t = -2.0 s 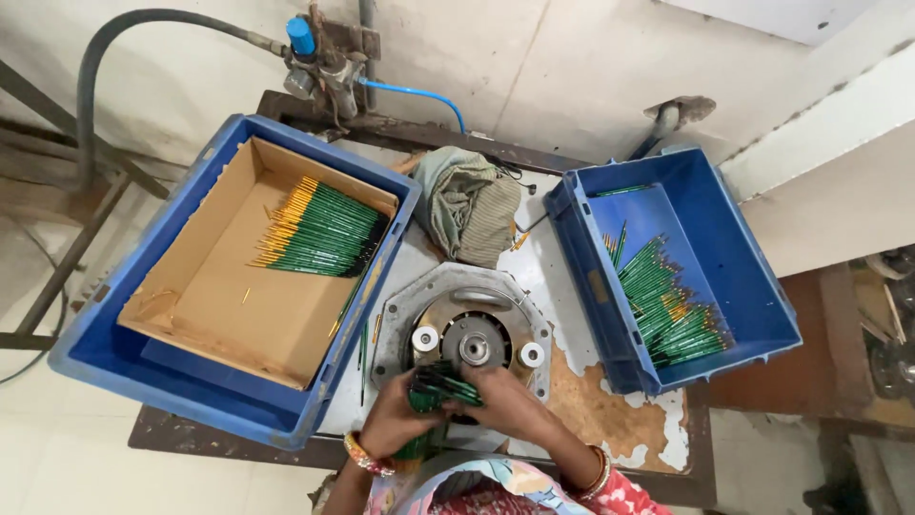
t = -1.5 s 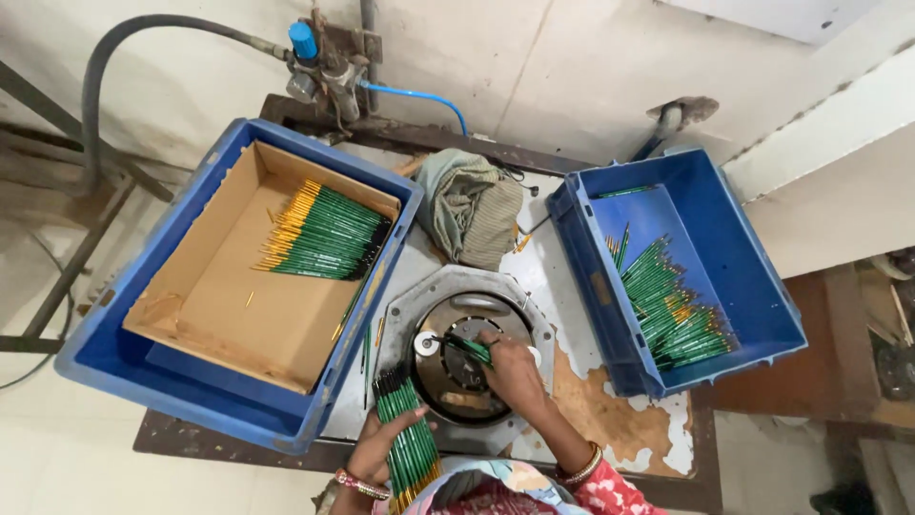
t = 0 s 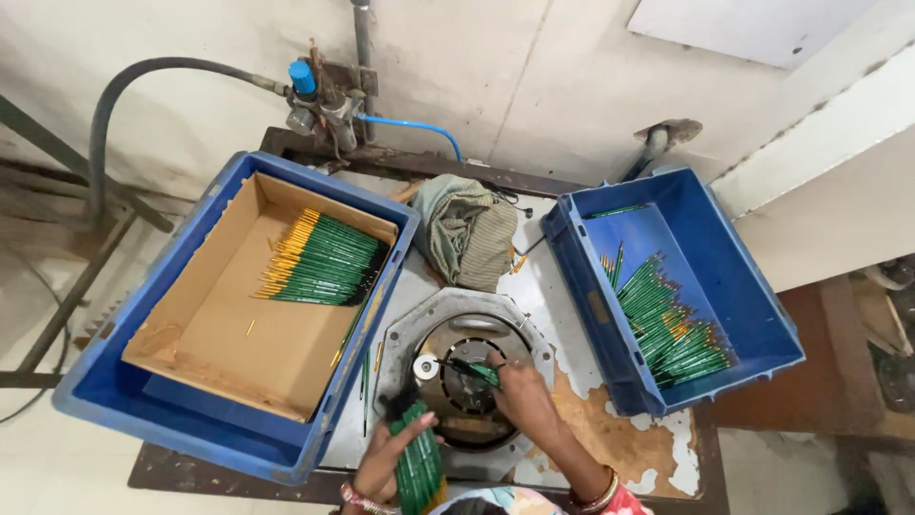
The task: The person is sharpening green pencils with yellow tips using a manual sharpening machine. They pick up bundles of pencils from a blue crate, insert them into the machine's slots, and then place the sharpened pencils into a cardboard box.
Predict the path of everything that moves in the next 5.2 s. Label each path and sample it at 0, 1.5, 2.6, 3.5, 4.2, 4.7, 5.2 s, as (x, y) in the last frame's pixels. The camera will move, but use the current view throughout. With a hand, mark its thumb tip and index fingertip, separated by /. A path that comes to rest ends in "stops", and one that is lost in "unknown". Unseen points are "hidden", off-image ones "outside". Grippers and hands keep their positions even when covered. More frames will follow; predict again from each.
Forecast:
large bundle of green pencils: (415, 451) (417, 431) (410, 441) (425, 461) (425, 458) (417, 458) (419, 453)
small bunch of green pencils: (483, 373) (516, 370) (489, 368) (492, 399) (496, 399) (500, 391) (505, 386)
left hand: (428, 418)/(425, 408) (445, 420)/(441, 402) (430, 433)/(427, 420) (449, 462)/(441, 439) (449, 456)/(436, 430) (439, 464)/(431, 433) (441, 449)/(431, 424)
right hand: (494, 382)/(491, 357) (492, 383)/(497, 364) (494, 385)/(490, 358) (467, 407)/(465, 407) (477, 398)/(474, 382) (478, 390)/(481, 379) (484, 383)/(490, 378)

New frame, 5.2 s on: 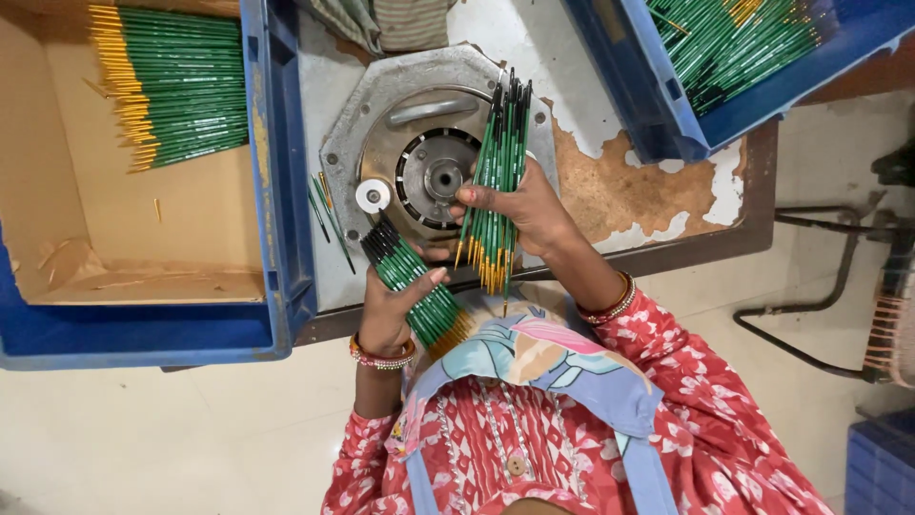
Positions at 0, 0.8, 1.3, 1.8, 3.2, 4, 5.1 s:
large bundle of green pencils: (413, 286) (386, 280) (355, 296) (404, 320) (408, 306) (404, 311) (391, 319)
small bunch of green pencils: (496, 186) (490, 257) (727, 94) hidden hidden hidden hidden
left hand: (436, 276)/(419, 249) (396, 258)/(388, 246) (357, 274)/(353, 260) (431, 321)/(422, 305) (420, 279)/(418, 273) (409, 283)/(412, 272) (413, 303)/(409, 293)
right hand: (466, 192)/(475, 178) (469, 273)/(462, 272) (724, 92)/(715, 84) (454, 299)/(457, 279) (484, 216)/(478, 204) (483, 217)/(477, 199) (466, 216)/(456, 209)

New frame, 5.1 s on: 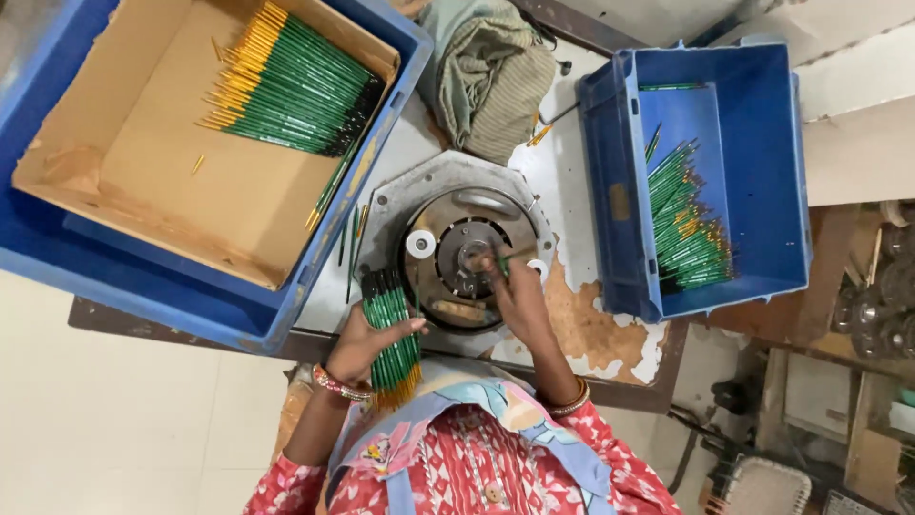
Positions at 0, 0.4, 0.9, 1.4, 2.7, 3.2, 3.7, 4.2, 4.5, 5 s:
large bundle of green pencils: (390, 336) (402, 322) (408, 345) (389, 331) (400, 316) (408, 331) (397, 331) (411, 321) (399, 336) (409, 328)
small bunch of green pencils: (500, 262) (517, 266) (488, 304) (481, 257) (531, 276) (491, 277) (481, 262) (512, 290) (478, 263) (520, 289)
left hand: (418, 328)/(414, 319) (430, 315)/(428, 310) (434, 339)/(432, 315) (407, 318)/(409, 307) (431, 311)/(426, 298) (430, 326)/(428, 308) (416, 314)/(413, 298) (436, 318)/(435, 296) (414, 318)/(417, 307) (439, 321)/(434, 300)
right hand: (491, 271)/(484, 263) (519, 282)/(513, 266) (471, 307)/(472, 295) (493, 270)/(490, 251) (512, 289)/(515, 268) (482, 299)/(478, 269) (493, 273)/(492, 247) (504, 298)/(502, 282) (494, 273)/(493, 245) (504, 295)/(506, 282)

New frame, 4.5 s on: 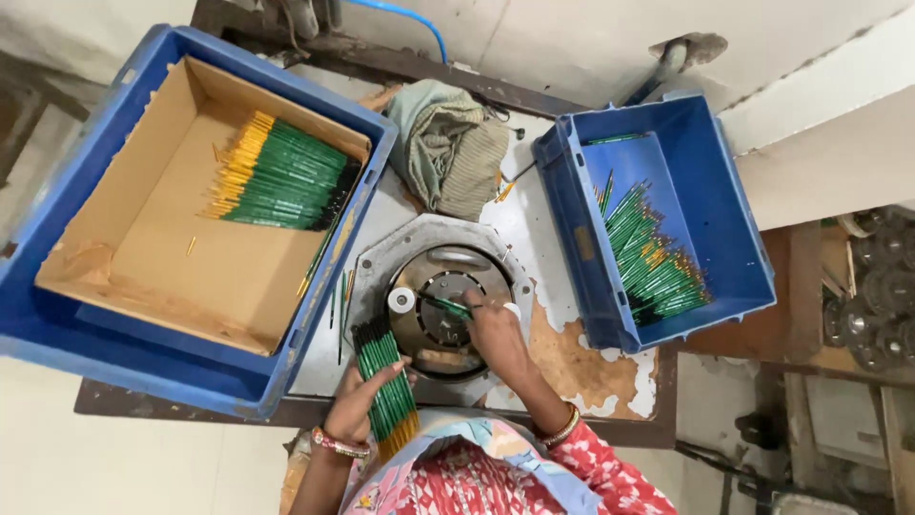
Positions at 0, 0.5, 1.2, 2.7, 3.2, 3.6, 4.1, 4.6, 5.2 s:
large bundle of green pencils: (387, 386) (395, 376) (408, 365) (396, 384) (387, 377) (412, 369) (414, 375) (403, 376) (396, 378)
small bunch of green pencils: (457, 309) (494, 327) (452, 355) (457, 347) (461, 302) (458, 348) (457, 343) (656, 299) hidden
single green pencil: hidden hidden hidden hidden hidden hidden hidden (437, 348) (470, 332)
left hand: (400, 367)/(403, 357) (422, 366)/(417, 347) (422, 374)/(422, 355) (424, 377)/(420, 360) (401, 366)/(404, 358) (425, 379)/(423, 350) (437, 371)/(437, 349) (428, 367)/(426, 365) (423, 368)/(417, 365)
right hand: (473, 317)/(469, 291) (480, 335)/(481, 322) (459, 365)/(455, 345) (444, 357)/(453, 345) (474, 314)/(467, 294) (452, 361)/(456, 342) (450, 360)/(447, 341) (655, 298)/(657, 279) (482, 335)/(478, 325)

